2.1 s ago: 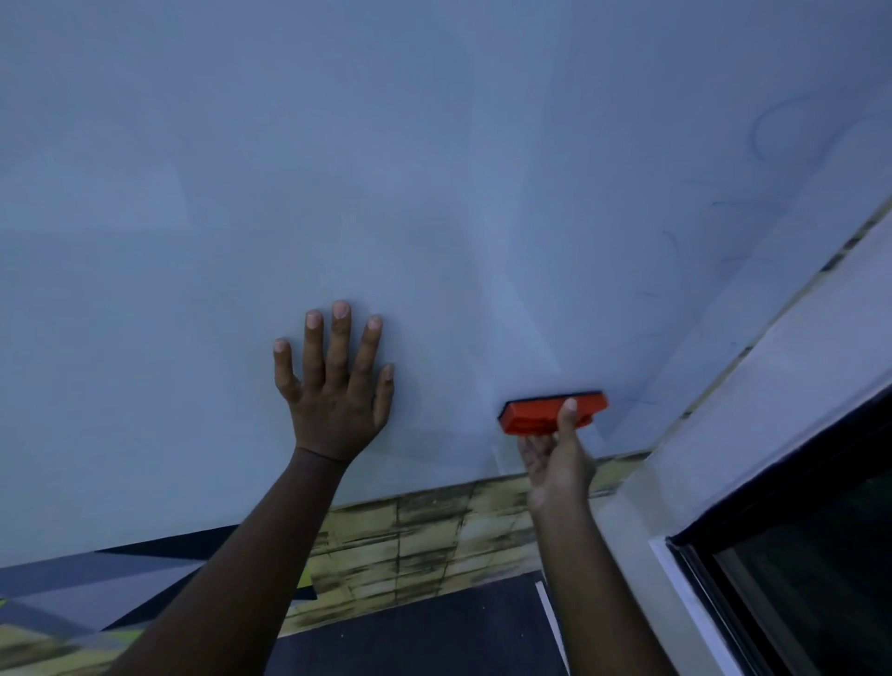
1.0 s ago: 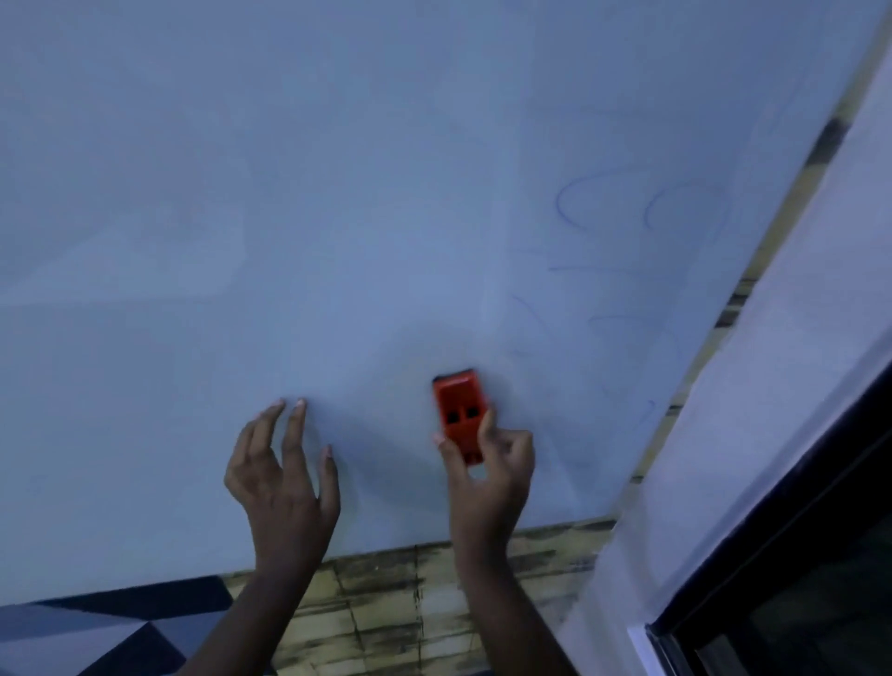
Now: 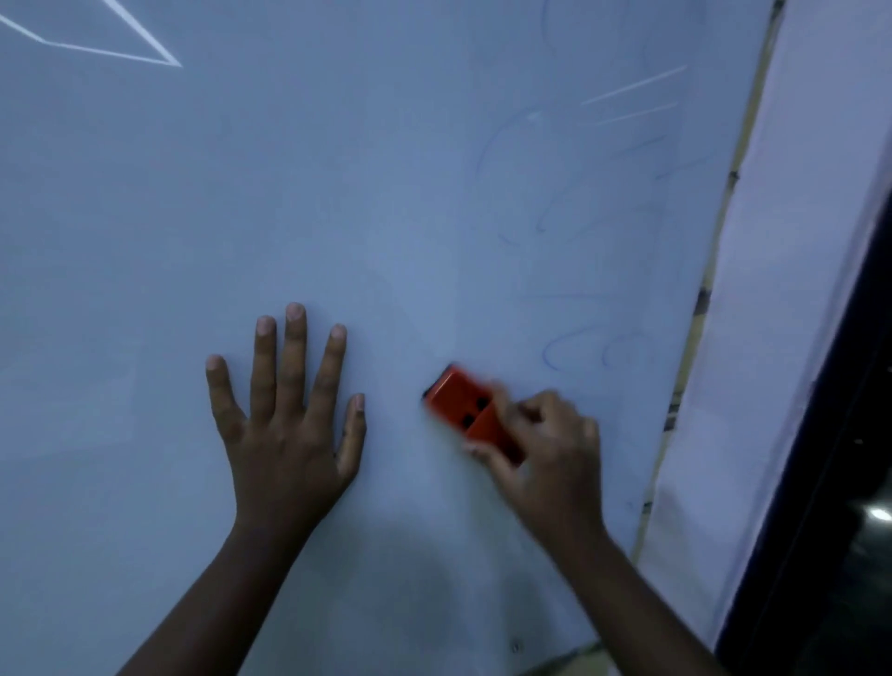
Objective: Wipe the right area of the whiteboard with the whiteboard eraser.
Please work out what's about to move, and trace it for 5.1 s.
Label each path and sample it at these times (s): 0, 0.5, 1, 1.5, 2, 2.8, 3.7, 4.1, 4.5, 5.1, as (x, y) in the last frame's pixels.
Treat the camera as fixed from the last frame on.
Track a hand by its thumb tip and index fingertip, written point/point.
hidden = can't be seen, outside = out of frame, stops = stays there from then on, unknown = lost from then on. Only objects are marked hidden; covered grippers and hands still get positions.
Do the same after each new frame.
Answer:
red whiteboard eraser: (478, 414) (451, 381) (615, 140) (502, 140) (457, 17) outside outside outside outside outside
left hand: (346, 394)/(318, 330) (353, 388)/(321, 324) (373, 137)/(327, 30) (363, 102)/outside (370, 96)/outside outside outside outside outside outside
right hand: (471, 442)/(497, 384) (447, 397)/(477, 337) (606, 151)/(658, 99) (514, 151)/(535, 68) (451, 47)/outside outside outside outside outside outside

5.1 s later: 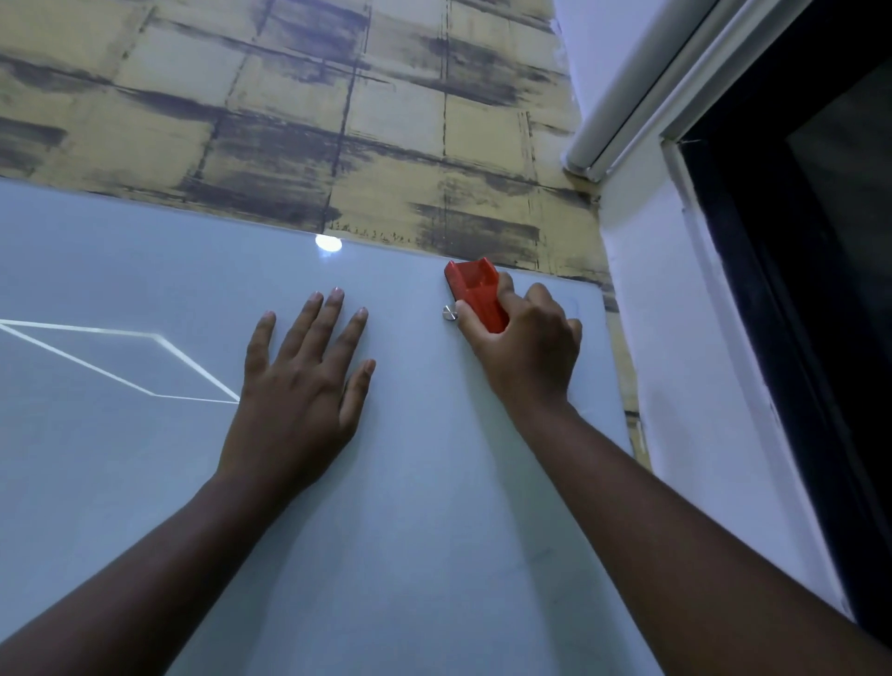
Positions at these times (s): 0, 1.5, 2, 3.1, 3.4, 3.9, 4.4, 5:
red whiteboard eraser: (479, 297) (532, 373) (558, 439) (622, 606) (565, 641) outside outside outside
left hand: (359, 364)/(349, 308) (361, 400)/(343, 331) (348, 433)/(332, 362) (338, 543)/(322, 463) (342, 570)/(323, 487) (339, 643)/(319, 551) outside/(315, 616) outside
right hand: (470, 299)/(510, 275) (518, 377)/(560, 344) (557, 454)/(596, 412) (608, 630)/(649, 569) outside/(577, 617) outside outside outside

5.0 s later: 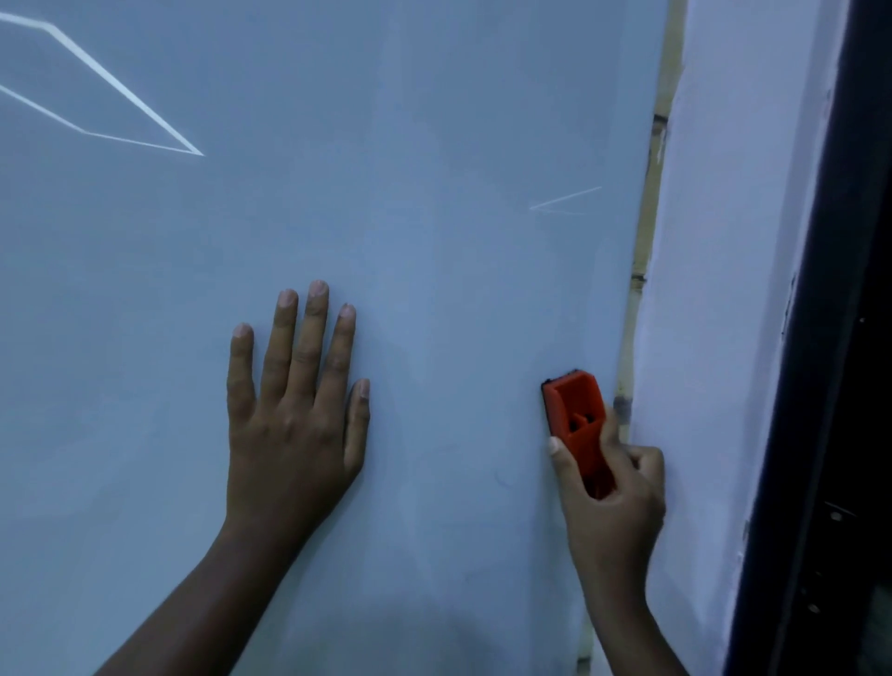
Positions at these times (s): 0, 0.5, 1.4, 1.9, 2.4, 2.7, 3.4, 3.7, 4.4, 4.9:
red whiteboard eraser: (581, 431) (418, 547) outside (464, 585) outside (474, 664) outside outside outside (512, 649)
left hand: (348, 379)/(325, 307) (333, 428)/(320, 363) (327, 540)/(309, 483) (329, 614)/(310, 557) (336, 669)/(315, 616) outside/(318, 660) outside outside outside/(373, 647) (380, 602)/(372, 545)
right hand: (553, 446)/(605, 407) (423, 584)/(425, 506) outside/(418, 667) (452, 619)/(494, 556) outside (455, 673)/(490, 662) outside outside outside (492, 658)/(515, 642)

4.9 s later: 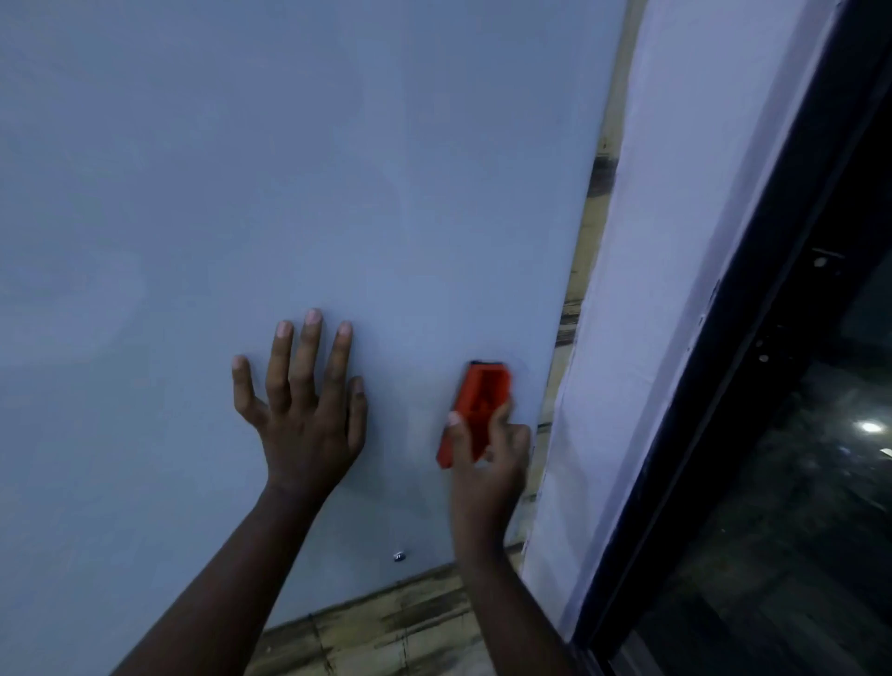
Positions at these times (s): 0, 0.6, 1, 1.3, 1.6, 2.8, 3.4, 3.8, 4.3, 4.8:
red whiteboard eraser: (475, 411) (523, 414) (409, 386) (535, 349) (314, 340) outside outside outside outside outside
left hand: (344, 376)/(324, 324) (352, 388)/(331, 340) (354, 396)/(334, 349) (355, 396)/(336, 348) (250, 312)/(227, 254) outside outside outside unknown
right hand: (456, 417)/(480, 408) (529, 402)/(532, 412) (384, 403)/(432, 358) (525, 338)/(569, 327) (301, 363)/(349, 304) outside outside outside outside outside

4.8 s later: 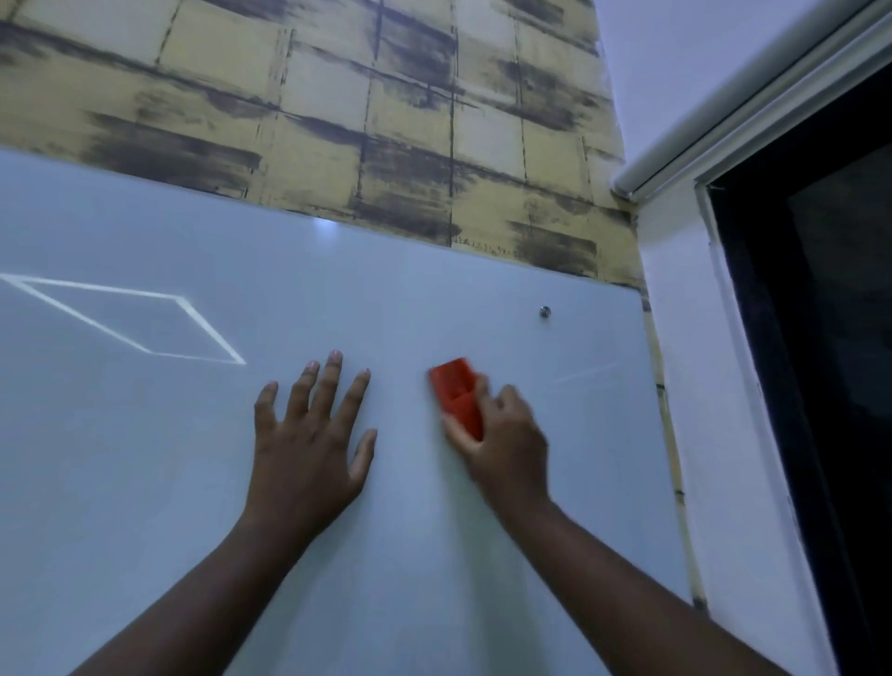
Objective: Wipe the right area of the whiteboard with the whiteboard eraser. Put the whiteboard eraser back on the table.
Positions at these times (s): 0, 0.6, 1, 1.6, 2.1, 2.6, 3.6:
red whiteboard eraser: (460, 400) (509, 575) outside hidden hidden hidden hidden
left hand: (363, 431)/(350, 377) outside/(151, 600) unknown
right hand: (450, 414)/(481, 382) (520, 611)/(526, 530) outside unknown

